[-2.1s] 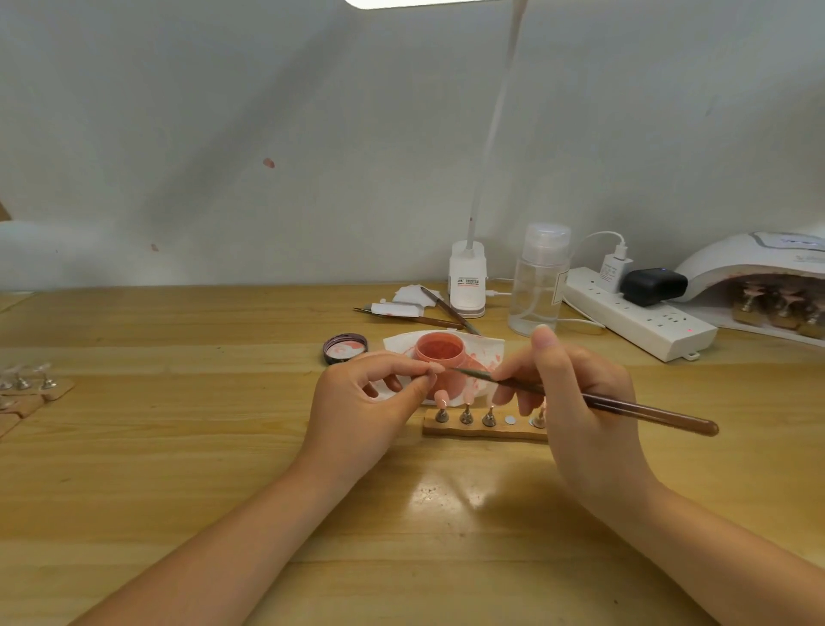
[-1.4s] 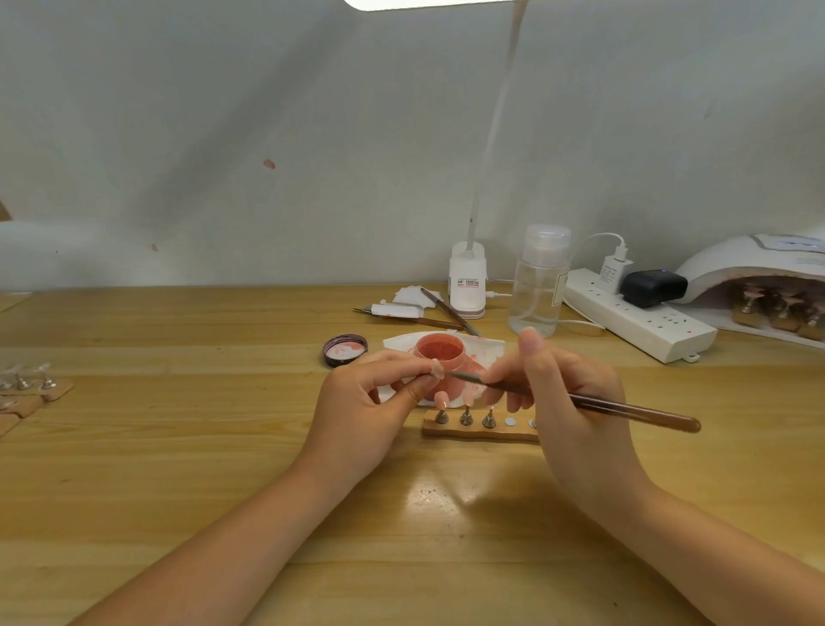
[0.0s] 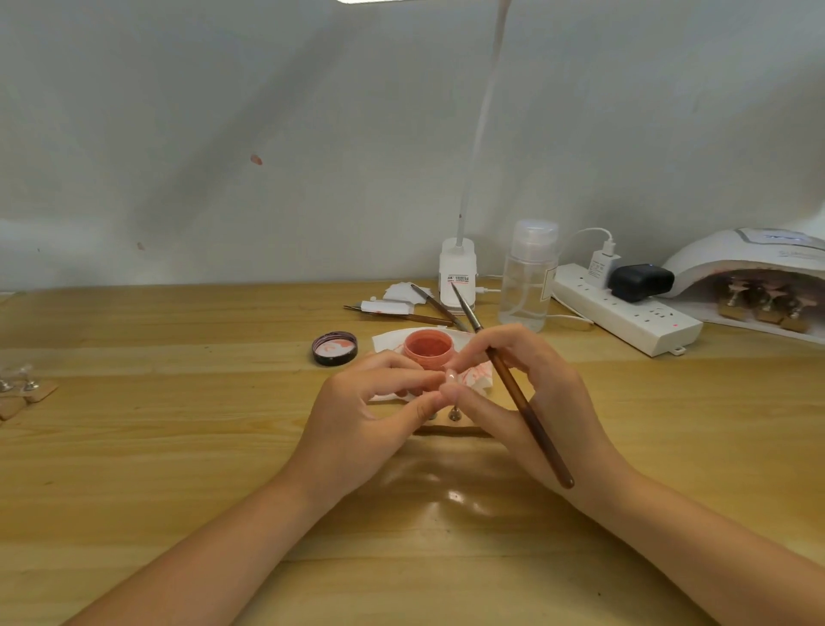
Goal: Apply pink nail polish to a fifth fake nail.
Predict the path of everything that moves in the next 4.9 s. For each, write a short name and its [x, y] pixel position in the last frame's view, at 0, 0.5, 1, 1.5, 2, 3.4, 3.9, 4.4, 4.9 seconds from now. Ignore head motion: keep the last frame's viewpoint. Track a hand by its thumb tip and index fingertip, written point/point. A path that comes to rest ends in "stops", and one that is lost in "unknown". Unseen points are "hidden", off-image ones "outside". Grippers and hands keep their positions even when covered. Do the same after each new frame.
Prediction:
brown-handled nail brush: [512, 385] [570, 389] [562, 397] [574, 458] [564, 478] [594, 391] [592, 391] [501, 380] [495, 265]
pink fake nail on metal peg: [450, 379] [507, 394] [503, 406] hidden hidden [500, 404] stops
pink fake nail on metal peg: [525, 411] [525, 411] [525, 411] hidden hidden [525, 399] [512, 378] [435, 372] [405, 354]
left hand: [455, 399]/[458, 375] [453, 426]/[443, 401] [459, 432]/[453, 403] [451, 430]/[446, 415] [450, 424]/[445, 412] [446, 428]/[445, 410] [458, 397]/[438, 374] [441, 388]/[445, 360] [408, 365]/[416, 345]
right hand: [434, 386]/[453, 351] [503, 395]/[512, 354] [504, 412]/[505, 367] [510, 384]/[458, 403] [483, 398]/[469, 440] [521, 384]/[523, 356] [504, 374]/[512, 340] [431, 380]/[433, 338] [446, 247]/[437, 285]

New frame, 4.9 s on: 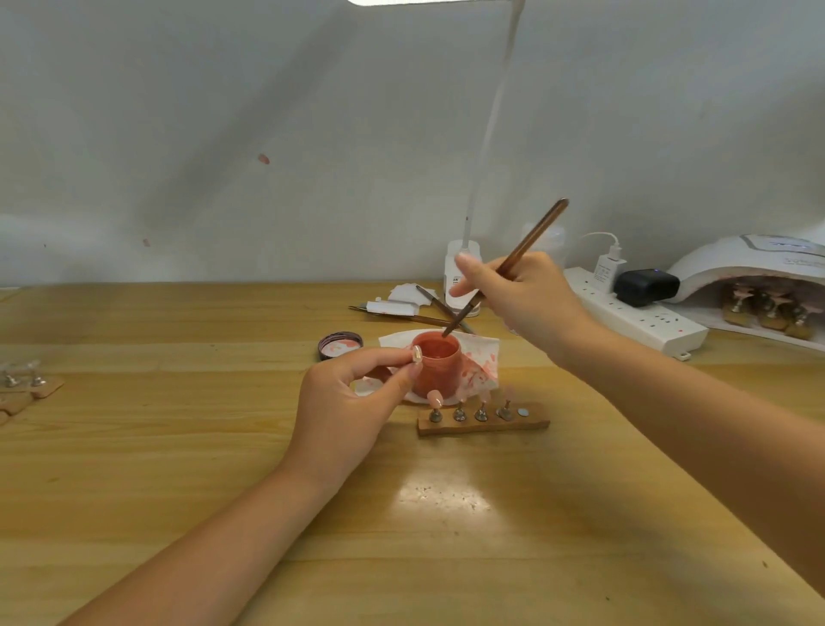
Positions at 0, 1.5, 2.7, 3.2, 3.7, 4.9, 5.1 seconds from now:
brown-handled nail brush: [504, 268] [563, 355] [547, 377] [554, 372] [575, 372] [558, 390] [595, 368]
pink fake nail on metal peg: [415, 356] [423, 362] [425, 367] stops
left hand: [416, 367]/[426, 348] [419, 374]/[430, 351] [423, 380]/[433, 362] [424, 381]/[437, 362] [426, 381]/[438, 365] [427, 376]/[430, 372] [428, 377]/[435, 364]
right hand: [455, 250]/[445, 288] [490, 301]/[477, 320] [500, 312]/[464, 365] [499, 302]/[468, 360] [527, 310]/[485, 376] [494, 324]/[460, 388] [593, 285]/[492, 319]

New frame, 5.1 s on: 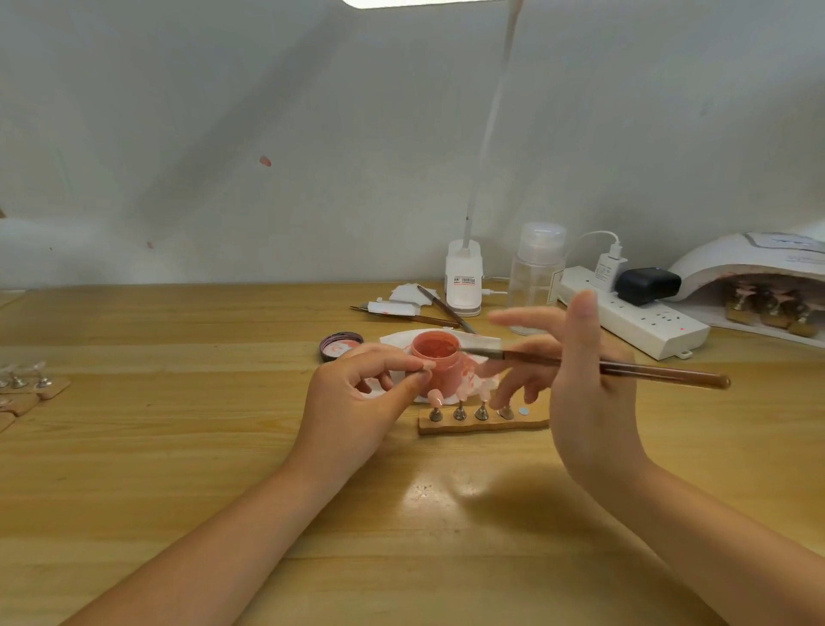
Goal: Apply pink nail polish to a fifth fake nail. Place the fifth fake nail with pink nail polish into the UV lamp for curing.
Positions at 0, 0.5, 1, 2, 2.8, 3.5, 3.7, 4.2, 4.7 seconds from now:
brown-handled nail brush: [590, 365] [511, 381] [588, 359] [625, 396] [554, 374] stops
pink fake nail on metal peg: [507, 409] [507, 409] [507, 409] [507, 409] [519, 339] [758, 310] [793, 318] hidden hidden
pink fake nail on metal peg: [425, 369] [442, 376] [511, 352] [533, 401] [544, 332] [779, 294] [811, 305] hidden hidden
wooden nail holder strip: [482, 421] [482, 421] [484, 420] [486, 414] [495, 355] [743, 331] [782, 340] [763, 315] [765, 304]
left hand: [428, 376]/[435, 363] [450, 391]/[457, 359] [460, 407]/[457, 385] [454, 424]/[446, 388] [468, 379]/[434, 327] [709, 349]/[708, 322] [751, 353]/[788, 353] [739, 325]/[749, 323] [745, 320]/[756, 316]
right hand: [589, 283]/[490, 318] [430, 394]/[448, 352] [507, 344]/[522, 319] [587, 359]/[541, 341] [576, 377]/[544, 356] [773, 302]/[755, 311] [800, 310]/[787, 319] outside/[824, 329] [803, 329]/outside

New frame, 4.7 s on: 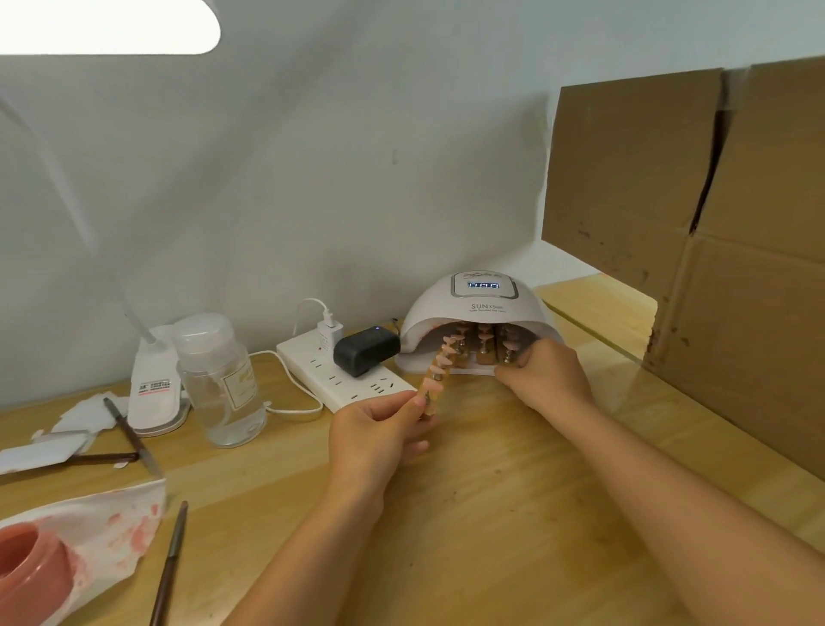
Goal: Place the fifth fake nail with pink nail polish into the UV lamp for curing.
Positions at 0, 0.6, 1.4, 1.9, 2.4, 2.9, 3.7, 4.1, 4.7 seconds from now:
wooden nail holder strip: [440, 370] [431, 371] [422, 365] [434, 374] [445, 359] [448, 352] [468, 344] stops
wooden nail holder strip: [511, 351] [492, 443] [477, 448] [477, 448] [477, 448] [477, 446] [559, 457] [638, 405] [634, 348]
wooden nail holder strip: [486, 347] [486, 347] [485, 340] [504, 340] [510, 350] stops
wooden nail holder strip: [462, 346] [462, 346] [462, 344] [489, 344] stops
left hand: [424, 392]/[428, 389] [421, 385]/[423, 381] [411, 379]/[413, 377] [423, 385]/[426, 383] [433, 365]/[438, 368] [429, 369]/[437, 366] [459, 356]/[471, 364] [457, 354]/[463, 344] [449, 398]/[468, 400]
right hand: [500, 368]/[521, 380] [490, 495]/[511, 471] [445, 351]/[481, 349] [471, 352]/[496, 346] [503, 394]/[504, 407] [465, 486]/[496, 465] [594, 487]/[613, 486] [645, 436]/[671, 443] [607, 351]/[625, 367]

